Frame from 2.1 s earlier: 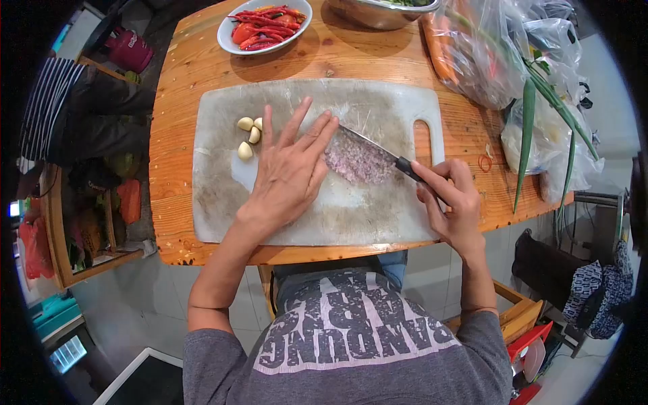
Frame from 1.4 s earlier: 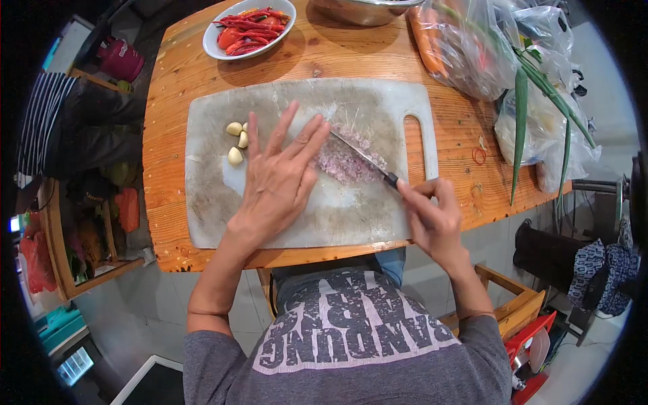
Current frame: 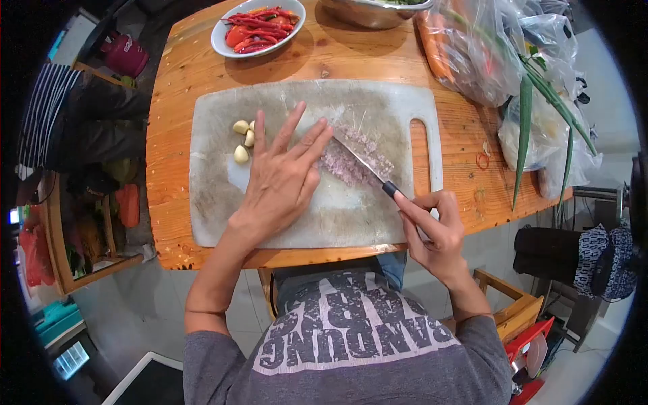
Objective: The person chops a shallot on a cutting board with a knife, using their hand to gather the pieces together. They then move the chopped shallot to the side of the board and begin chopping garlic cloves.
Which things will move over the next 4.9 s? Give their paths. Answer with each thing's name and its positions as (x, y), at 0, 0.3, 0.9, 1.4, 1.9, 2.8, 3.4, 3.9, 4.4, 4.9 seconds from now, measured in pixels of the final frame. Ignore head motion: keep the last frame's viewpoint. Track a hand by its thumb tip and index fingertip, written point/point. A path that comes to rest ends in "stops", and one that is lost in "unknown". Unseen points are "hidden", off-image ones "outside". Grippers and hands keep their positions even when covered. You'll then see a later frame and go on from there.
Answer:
black-handled kitchen knife: (379, 179) (380, 165) (375, 175) (383, 159) (386, 154) (377, 138) (393, 194) (377, 193) (405, 171) (394, 199)
left hand: (303, 167)/(328, 127) (304, 160)/(327, 118) (300, 163)/(325, 122) (302, 161)/(325, 118) (303, 163)/(323, 121) (292, 162)/(310, 122) (308, 216)/(322, 201) (274, 174)/(289, 153) (282, 182)/(299, 155) (269, 194)/(277, 167)
right hand: (404, 213)/(395, 188) (411, 199)/(403, 176) (400, 211)/(393, 187) (411, 192)/(402, 168) (419, 179)/(407, 156) (416, 154)/(399, 133) (430, 201)/(415, 183) (419, 210)/(403, 188) (444, 190)/(437, 168) (434, 205)/(419, 191)

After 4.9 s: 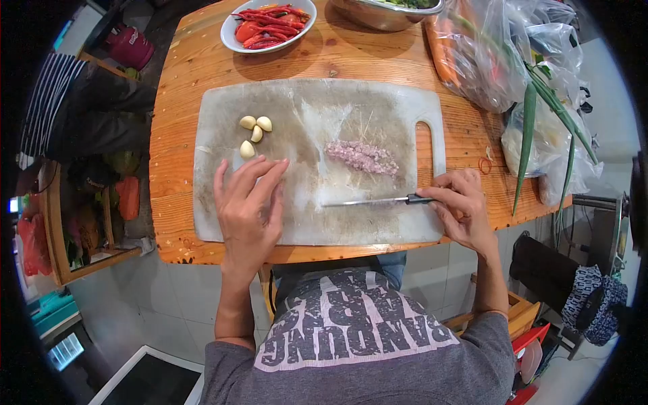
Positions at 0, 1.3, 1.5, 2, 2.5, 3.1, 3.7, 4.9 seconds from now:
black-handled kitchen knife: (398, 199) (373, 134) (349, 112) (379, 132) (380, 138) (387, 163) (365, 182) (376, 167)
left hand: (274, 190)/(284, 163) (298, 201)/(309, 174) (285, 192)/(297, 156) (310, 188)/(327, 160) (309, 162)/(319, 151) (280, 163)/(302, 140) (281, 160)/(302, 129) (295, 167)/(322, 122)
right hand: (437, 207)/(423, 192) (409, 121)/(389, 112) (383, 101)/(363, 92) (416, 125)/(399, 110) (424, 147)/(412, 127) (428, 193)/(422, 167) (403, 213)/(398, 186) (412, 204)/(408, 176)

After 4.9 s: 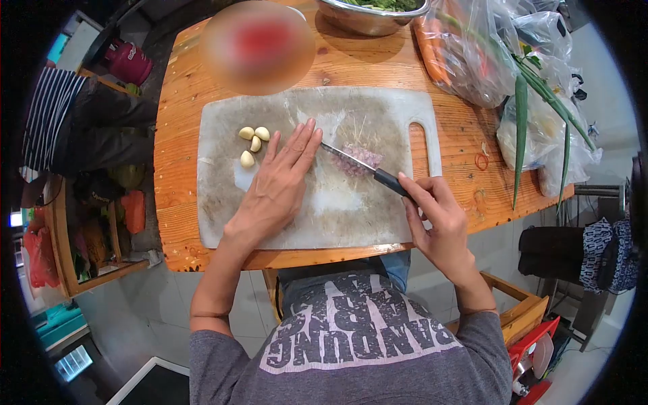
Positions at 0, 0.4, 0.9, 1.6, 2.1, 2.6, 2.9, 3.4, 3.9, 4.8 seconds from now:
black-handled kitchen knife: (371, 169) (368, 168) (369, 160) (375, 161) (363, 183) (355, 182) (353, 177) (363, 176) stops
right hand: (409, 203)/(402, 176) (411, 205)/(400, 173) (409, 196)/(395, 166) (416, 190)/(402, 163) (397, 225)/(381, 198) (389, 226)/(377, 199) (387, 220)/(374, 194) (398, 214)/(383, 188) (403, 209)/(389, 185) (403, 214)/(387, 188)

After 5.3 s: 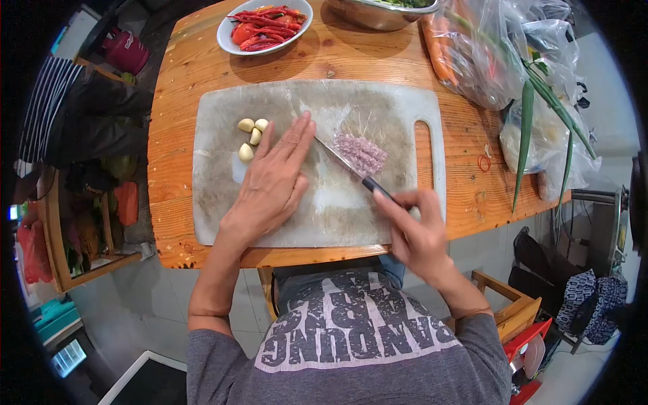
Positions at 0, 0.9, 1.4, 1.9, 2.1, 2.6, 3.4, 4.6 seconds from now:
black-handled kitchen knife: (360, 176) (379, 157) (373, 164) (371, 167) (363, 174) (363, 175) (353, 182) (370, 169)
right hand: (392, 217)/(379, 190) (420, 190)/(406, 158) (408, 197)/(395, 171) (407, 203)/(394, 178) (397, 213)/(383, 185) (393, 210)/(382, 183) (381, 221)/(368, 194) (405, 198)/(393, 168)

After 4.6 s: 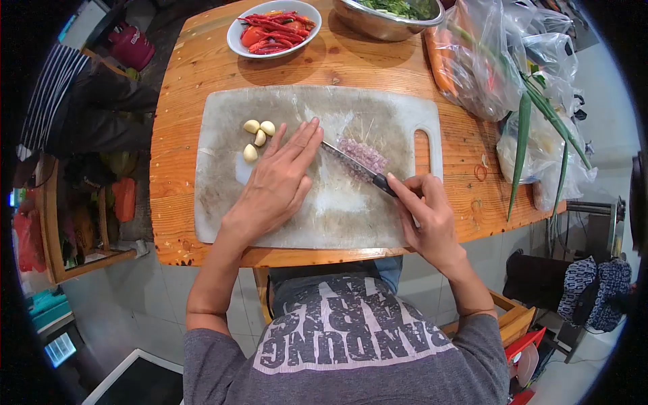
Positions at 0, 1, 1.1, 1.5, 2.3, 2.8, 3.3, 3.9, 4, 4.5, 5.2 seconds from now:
black-handled kitchen knife: (371, 174) (384, 164) (384, 166) (385, 169) (385, 168) (385, 164) (390, 166) (385, 170) (385, 175) (391, 141) (403, 183)
left hand: (294, 177)/(322, 126) (301, 182)/(326, 132) (303, 181)/(328, 131) (301, 180)/(329, 131) (301, 184)/(328, 133) (301, 179)/(326, 128) (304, 179)/(332, 130) (304, 181)/(331, 133) (306, 179)/(333, 129) (308, 150)/(339, 108) (289, 189)/(323, 142)
right hand: (403, 204)/(392, 173) (415, 190)/(404, 164) (416, 190)/(404, 165) (416, 194)/(405, 169) (418, 191)/(403, 166) (415, 186)/(401, 160) (425, 192)/(410, 164) (414, 200)/(401, 169) (415, 201)/(401, 172) (422, 158)/(414, 138) (435, 192)/(425, 177)

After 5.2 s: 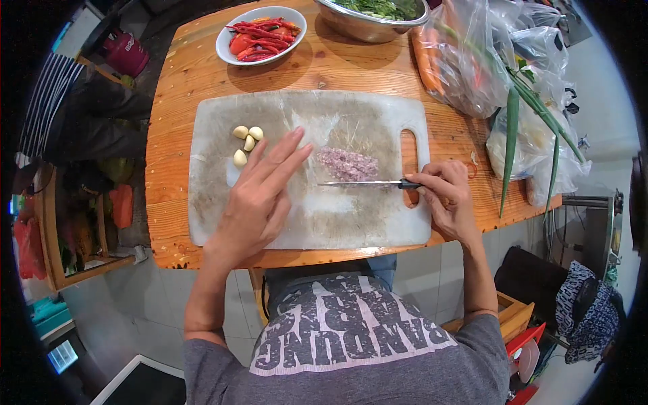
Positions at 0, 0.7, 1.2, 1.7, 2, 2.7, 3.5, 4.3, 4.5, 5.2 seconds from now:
black-handled kitchen knife: (390, 183) (398, 183) (383, 145) (381, 147) (361, 135) (388, 127) (409, 145) (392, 167) (385, 168) (374, 150)
left hand: (276, 192)/(307, 146) (266, 214)/(282, 184) (271, 211)/(285, 178) (267, 199)/(277, 165) (252, 200)/(257, 177) (268, 197)/(272, 173) (281, 193)/(292, 165) (309, 191)/(325, 153) (359, 211)/(389, 174) (378, 216)/(388, 166)
right hand: (423, 191)/(412, 176) (431, 176)/(415, 166) (414, 146)/(402, 133) (413, 153)/(403, 138) (395, 131)/(380, 121) (421, 123)/(408, 113) (439, 161)/(435, 145) (423, 179)/(421, 165) (416, 175)/(415, 161) (398, 171)/(403, 148)

